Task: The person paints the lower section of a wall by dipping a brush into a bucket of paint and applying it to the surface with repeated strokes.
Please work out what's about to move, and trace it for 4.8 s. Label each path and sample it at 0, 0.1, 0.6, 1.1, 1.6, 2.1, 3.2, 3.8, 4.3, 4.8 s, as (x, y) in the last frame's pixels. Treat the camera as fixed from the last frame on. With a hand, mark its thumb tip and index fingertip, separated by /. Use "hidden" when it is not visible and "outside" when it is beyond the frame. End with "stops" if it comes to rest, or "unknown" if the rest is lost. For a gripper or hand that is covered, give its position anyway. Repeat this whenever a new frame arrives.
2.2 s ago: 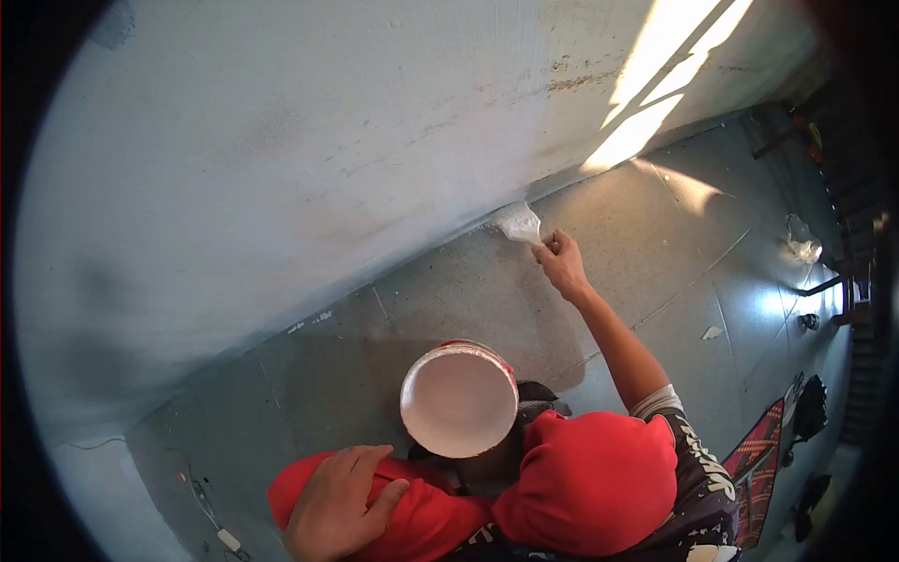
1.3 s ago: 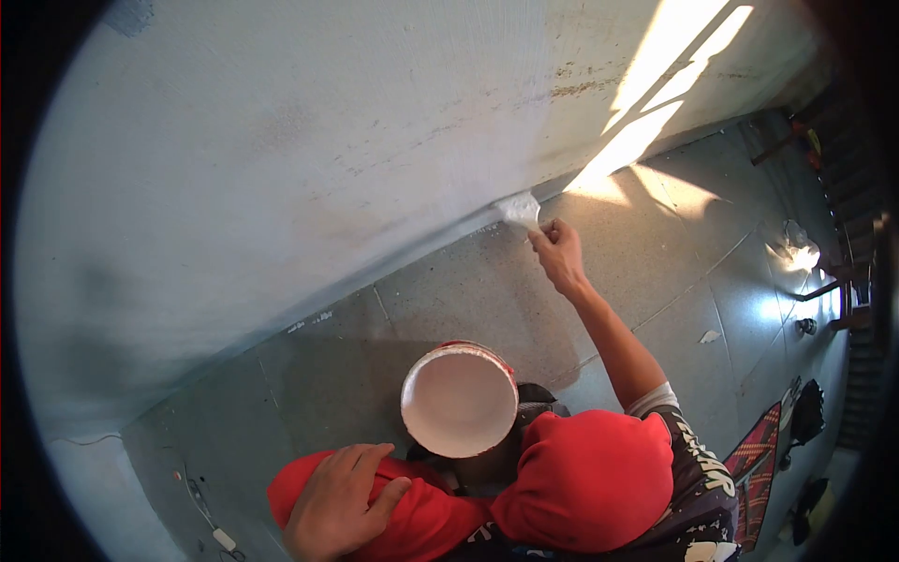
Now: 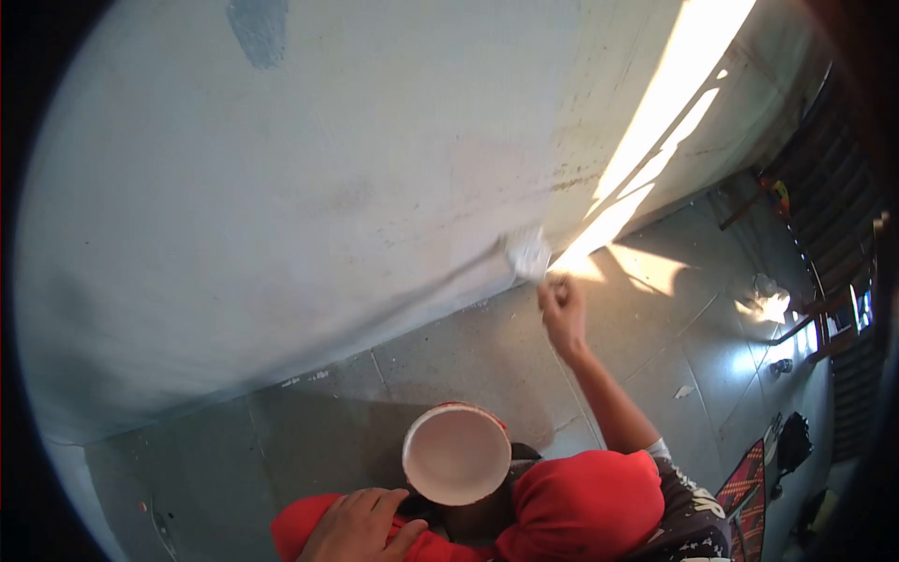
wide white paintbrush: (530, 256) (520, 297) (555, 205) (488, 314) (487, 232) (471, 329) (494, 292) (511, 294) (435, 440) (456, 462)
right hand: (543, 285)/(545, 287) (536, 312)/(539, 317) (585, 236)/(584, 248) (499, 333)/(508, 333) (511, 285)/(519, 280) (481, 347)/(490, 346) (506, 308)/(512, 311) (558, 319)/(567, 298) (482, 458)/(489, 430) (485, 473)/(485, 457)

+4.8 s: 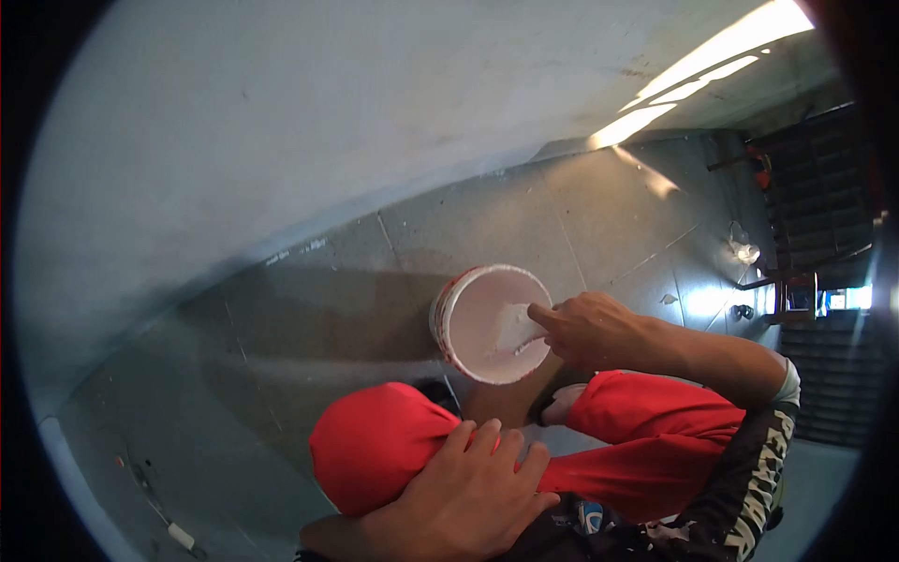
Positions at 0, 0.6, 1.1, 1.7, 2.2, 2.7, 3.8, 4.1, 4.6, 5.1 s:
wide white paintbrush: (517, 327) (467, 314) (479, 315) (515, 316) (543, 321) (557, 293) (661, 207) (629, 146) (604, 139) (691, 67)
left hand: (552, 495)/(539, 448) (559, 488)/(538, 430) (563, 475)/(543, 418) (560, 474)/(546, 417) (566, 489)/(556, 427) (561, 489)/(553, 428) (566, 441)/(548, 396) (537, 424)/(512, 386) (516, 380)/(490, 355) (521, 386)/(492, 359)
right hand: (553, 338)/(549, 320) (492, 329)/(483, 319) (498, 331)/(495, 323) (561, 307)/(563, 309) (578, 303)/(588, 320) (584, 285)/(589, 312) (700, 222)/(698, 231) (642, 179)/(636, 185) (617, 166)/(612, 170) (705, 111)/(695, 116)

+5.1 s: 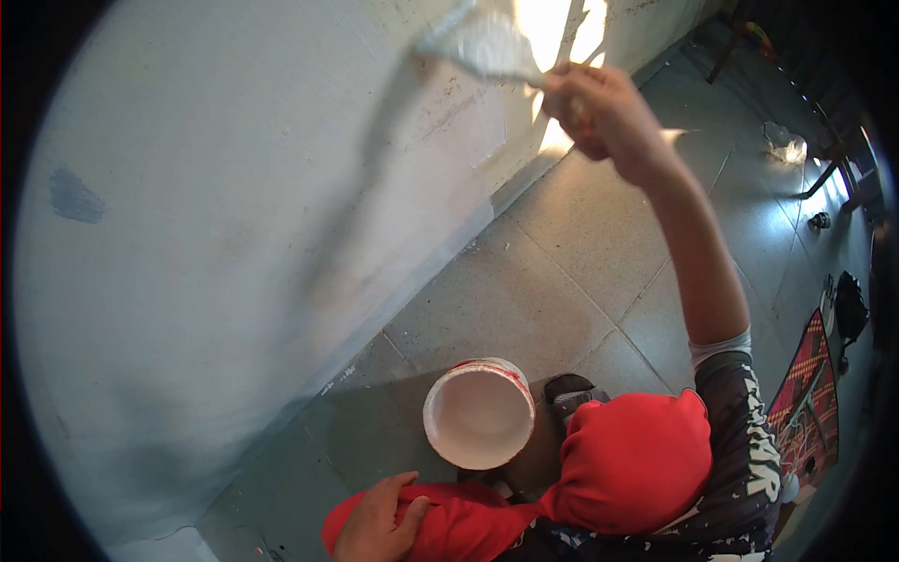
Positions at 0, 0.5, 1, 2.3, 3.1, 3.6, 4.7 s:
wide white paintbrush: (487, 49) (513, 194) (486, 90) (524, 209) (513, 173) (523, 220) (516, 218)
right hand: (552, 87)/(549, 104) (543, 208)/(542, 218) (540, 127)/(531, 137) (549, 220)/(549, 229) (537, 194)/(535, 199) (543, 231)/(543, 241) (535, 228)/(537, 239)

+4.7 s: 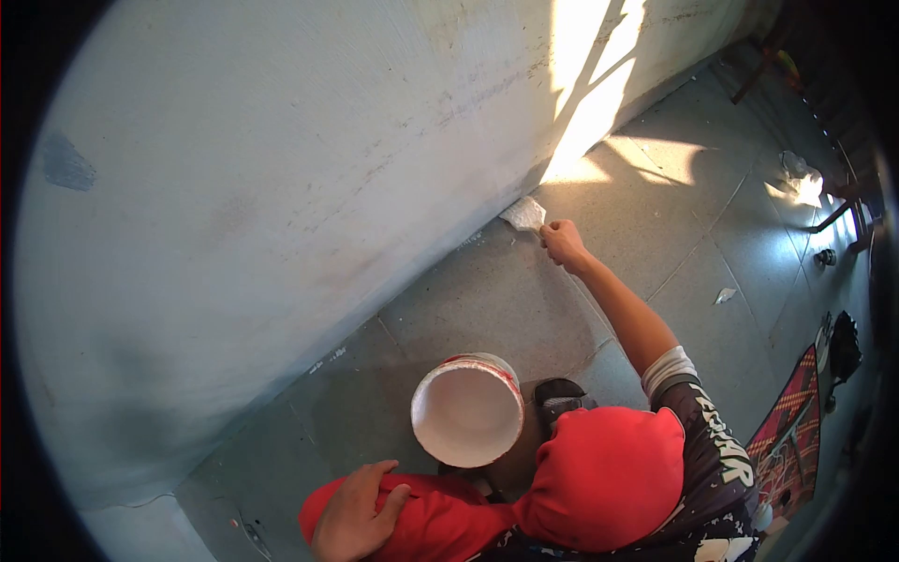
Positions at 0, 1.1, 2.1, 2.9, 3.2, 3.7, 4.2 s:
wide white paintbrush: (525, 215) (530, 207) (540, 197) (549, 198) (538, 202) (546, 198) (545, 79)
right hand: (543, 227)/(544, 238) (547, 219)/(549, 227) (556, 210)/(557, 218) (571, 212)/(571, 220) (555, 212)/(555, 222) (566, 213)/(565, 222) (588, 102)/(589, 123)

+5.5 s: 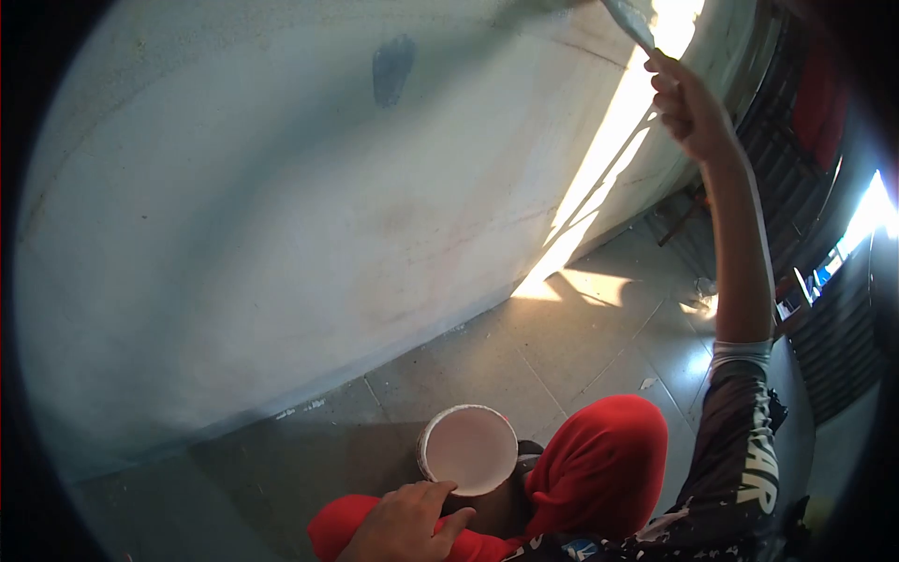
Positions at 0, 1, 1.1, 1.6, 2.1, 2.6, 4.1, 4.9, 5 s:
wide white paintbrush: (631, 22) outside (592, 57) (570, 129) (608, 72) (595, 163) (597, 125) (487, 346) (481, 393)
left hand: (466, 512)/(450, 487) (458, 530)/(446, 500) (456, 533)/(443, 505) (471, 540)/(452, 507) (456, 531)/(442, 501) (462, 527)/(449, 500) (468, 530)/(452, 501) (464, 525)/(439, 494) (463, 529)/(435, 497)
right hand: (657, 53)/(647, 63) (667, 27)/(652, 31) (623, 100)/(606, 96) (612, 157)/(599, 149) (625, 104)/(617, 118) (624, 174)/(624, 186) (613, 153)/(604, 162) (523, 339)/(529, 346) (508, 384)/(511, 384)

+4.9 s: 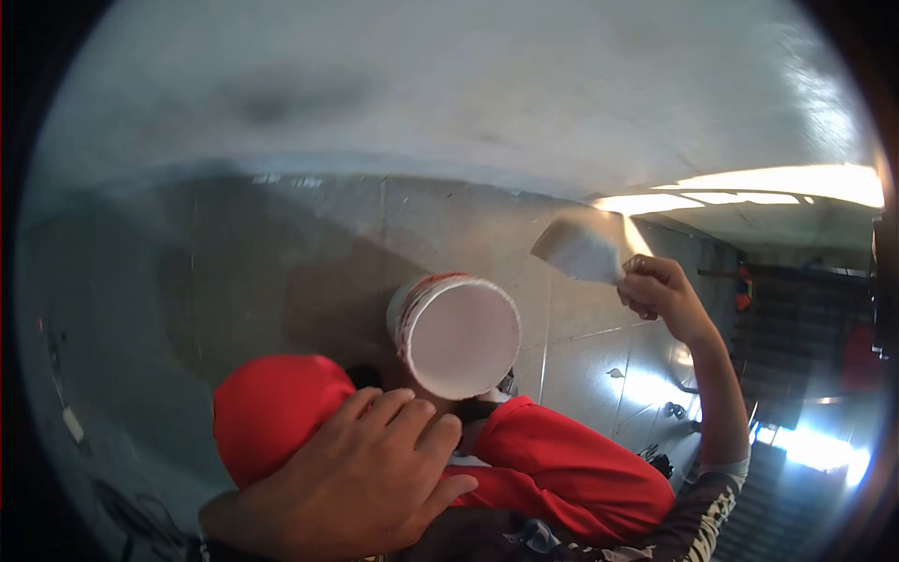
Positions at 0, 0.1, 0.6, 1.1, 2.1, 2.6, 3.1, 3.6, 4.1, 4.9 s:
wide white paintbrush: (583, 249) (534, 292) (446, 327) (435, 326) (502, 348) (531, 348) (660, 299) (625, 233) (653, 214) (610, 213)
right hand: (629, 274)/(625, 285) (575, 306)/(573, 306) (481, 342)/(465, 323) (462, 342)/(457, 329) (544, 342)/(552, 364) (562, 332)/(569, 354) (675, 312)/(666, 326) (625, 252)/(616, 262) (653, 232)/(644, 242) (611, 230)/(603, 240)

